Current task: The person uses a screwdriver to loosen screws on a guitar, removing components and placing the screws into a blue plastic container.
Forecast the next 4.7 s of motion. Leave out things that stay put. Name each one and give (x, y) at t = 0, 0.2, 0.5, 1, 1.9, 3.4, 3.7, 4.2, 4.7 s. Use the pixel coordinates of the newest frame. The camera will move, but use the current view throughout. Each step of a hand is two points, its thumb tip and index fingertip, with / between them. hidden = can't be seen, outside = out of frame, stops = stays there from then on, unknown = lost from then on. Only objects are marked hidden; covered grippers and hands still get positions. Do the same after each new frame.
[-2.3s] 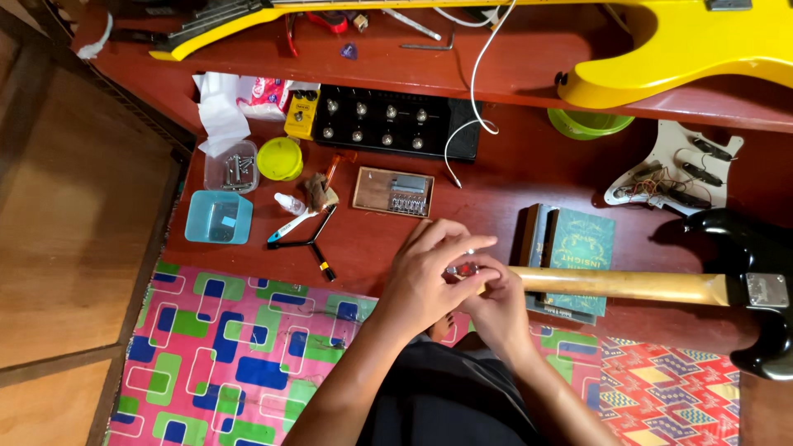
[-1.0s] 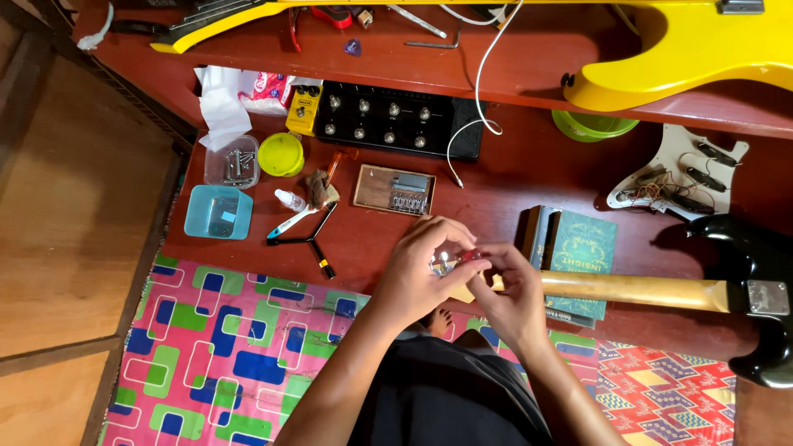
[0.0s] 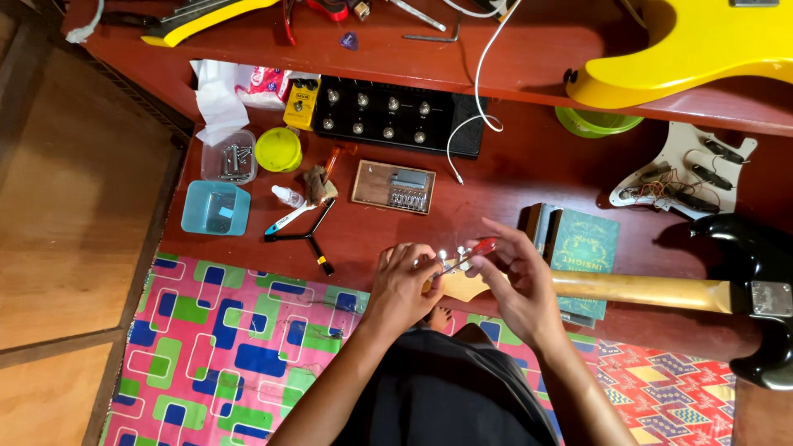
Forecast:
red-handled screwdriver: (472, 253) (476, 251) (485, 248) (474, 259) (476, 251) (449, 246) (455, 239) (474, 236) (481, 228)
left hand: (437, 277)/(433, 276) (437, 277)/(433, 275) (438, 278)/(437, 278) (437, 271)/(437, 268) (438, 265)/(436, 263) (426, 252)/(421, 248) stops
right hand: (471, 261)/(479, 223) (482, 254)/(480, 238) (489, 251)/(490, 230) (459, 272)/(478, 263) (460, 281)/(464, 248) (439, 263)/(455, 258) (439, 259)/(447, 257) (455, 256)/(458, 252) (463, 249)/(465, 245)

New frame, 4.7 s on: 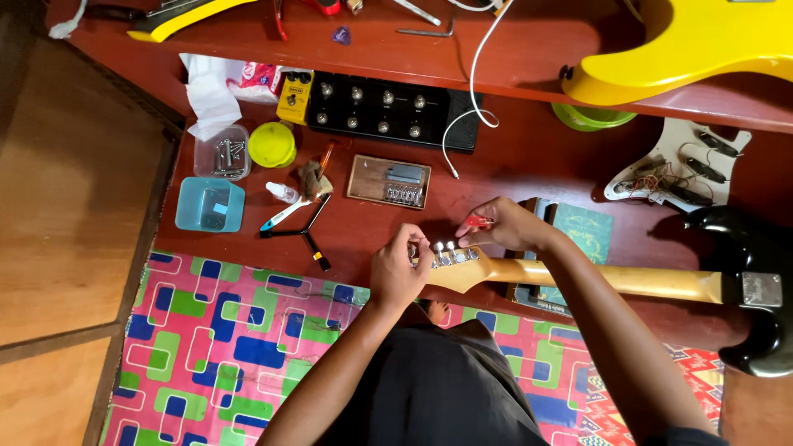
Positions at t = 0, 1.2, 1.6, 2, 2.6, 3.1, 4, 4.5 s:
red-handled screwdriver: (478, 223) (461, 227) (461, 231) (465, 230) (450, 232) (455, 228) (435, 238) (434, 228)
left hand: (422, 244)/(420, 242) (425, 246)/(422, 243) (425, 247)/(422, 245) (427, 250)/(425, 248) (420, 247)/(419, 244) (413, 244)/(413, 243) (385, 243)/(387, 244) (377, 240)/(376, 241)
right hand: (460, 244)/(462, 240) (445, 253)/(450, 241) (445, 254)/(450, 242) (448, 250)/(452, 242) (435, 256)/(443, 253) (439, 253)/(439, 236) (418, 260)/(423, 248) (417, 251)/(415, 233)

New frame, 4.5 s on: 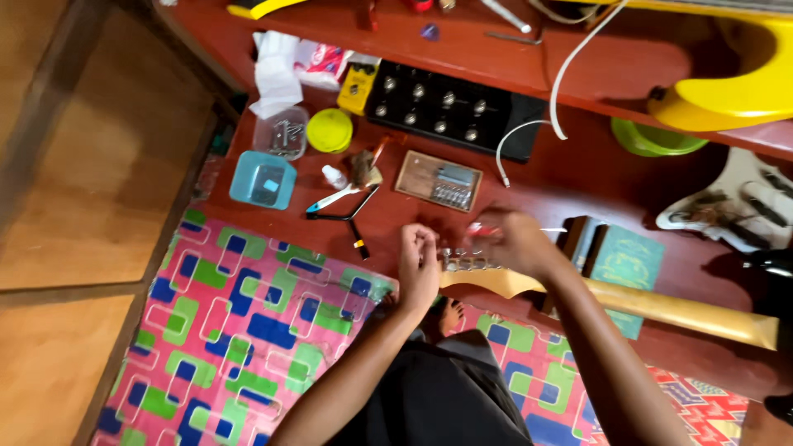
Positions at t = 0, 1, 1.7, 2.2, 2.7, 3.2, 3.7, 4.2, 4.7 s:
red-handled screwdriver: (488, 232) (291, 217) (430, 300) (537, 294) (529, 290) (524, 290) (523, 282) (510, 278) (503, 265)
left hand: (427, 236)/(426, 237) (250, 183)/(247, 190) (275, 187)/(269, 195) (452, 257)/(458, 245) (462, 255)/(461, 263) (461, 254)/(461, 262) (460, 253)/(463, 260) (482, 269)/(497, 251) (498, 271)/(509, 257)
right hand: (468, 253)/(468, 235) (271, 209)/(291, 205) (437, 279)/(437, 260) (545, 282)/(516, 295) (527, 280)/(506, 298) (523, 279)/(504, 298) (525, 271)/(504, 291) (497, 270)/(498, 277) (498, 272)/(515, 251)

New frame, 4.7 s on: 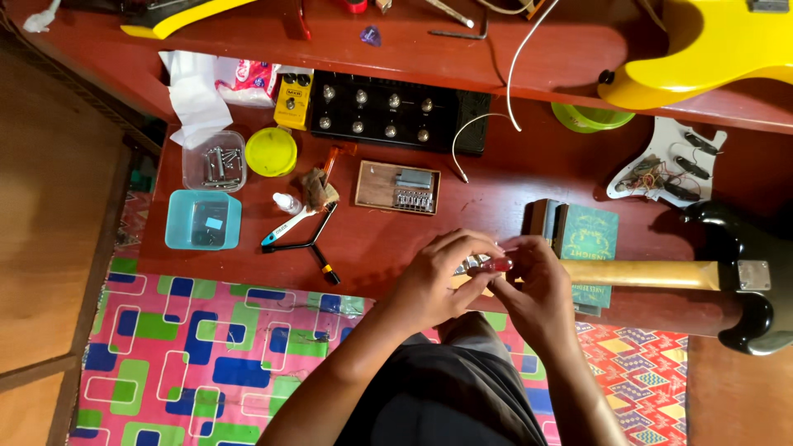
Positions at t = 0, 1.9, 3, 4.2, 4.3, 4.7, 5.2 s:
red-handled screwdriver: (493, 265) (498, 256) (479, 250) (496, 255) (497, 254) (490, 265) (511, 270)
left hand: (492, 274)/(501, 258) (492, 381)/(522, 378) (513, 256)/(513, 233) (508, 266)/(493, 250) (477, 265)/(473, 255) (451, 279)/(451, 271) (449, 278)/(449, 278)
right hand: (486, 271)/(500, 247) (482, 265)/(493, 264) (470, 268)/(485, 242) (488, 261)/(492, 244) (492, 264)/(501, 230) (493, 266)/(494, 248) (517, 272)/(519, 265)

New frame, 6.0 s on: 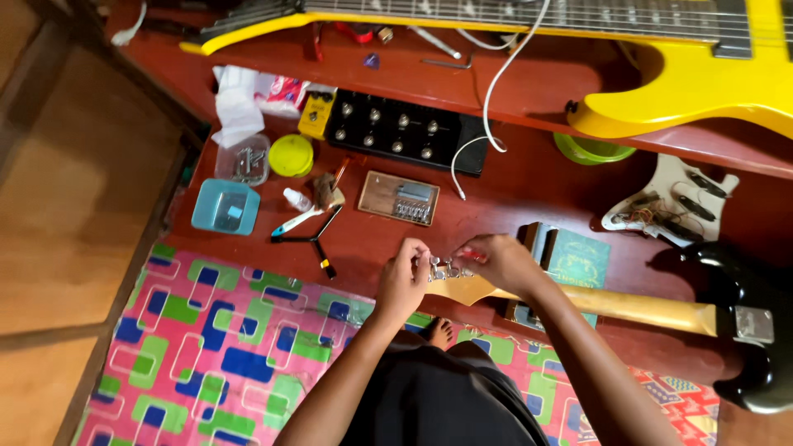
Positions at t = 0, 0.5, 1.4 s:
right hand: (454, 265)/(455, 258) (462, 267)/(461, 263) (468, 255)/(484, 269)

